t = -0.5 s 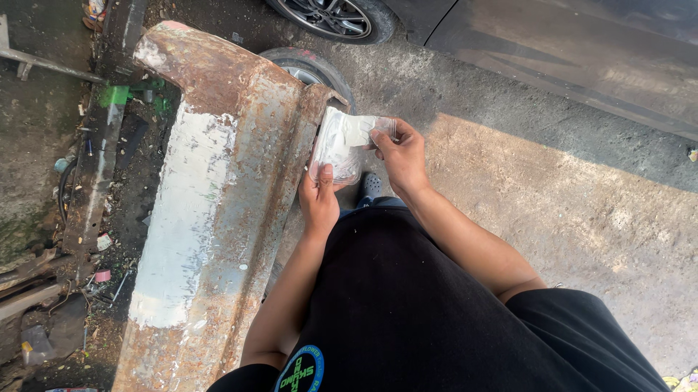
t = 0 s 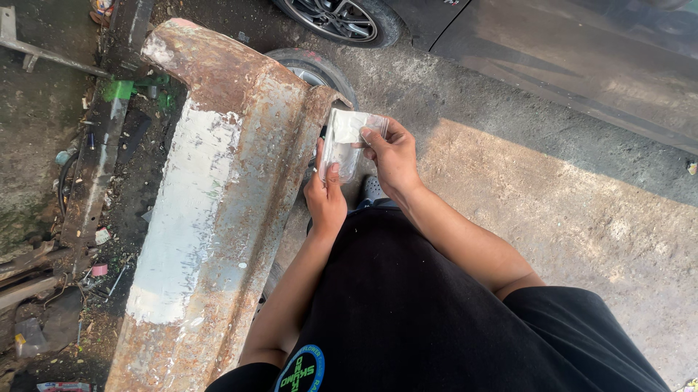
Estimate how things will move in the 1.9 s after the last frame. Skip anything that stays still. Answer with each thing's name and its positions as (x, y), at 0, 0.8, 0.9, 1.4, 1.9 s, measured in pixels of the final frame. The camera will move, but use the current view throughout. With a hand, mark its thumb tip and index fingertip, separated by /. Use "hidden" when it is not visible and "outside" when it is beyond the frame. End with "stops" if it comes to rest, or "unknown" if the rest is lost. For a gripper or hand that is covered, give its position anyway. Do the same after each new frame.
small putty spreader blade: (360, 127) (369, 119) (375, 117) (381, 121) (379, 128)
left hand: (334, 167)/(322, 145) (338, 168)/(335, 151) stops
right hand: (367, 129)/(363, 122) (374, 120)/(371, 114) (380, 119)/(377, 113) (387, 122)/(385, 118) (382, 129)/(379, 125)

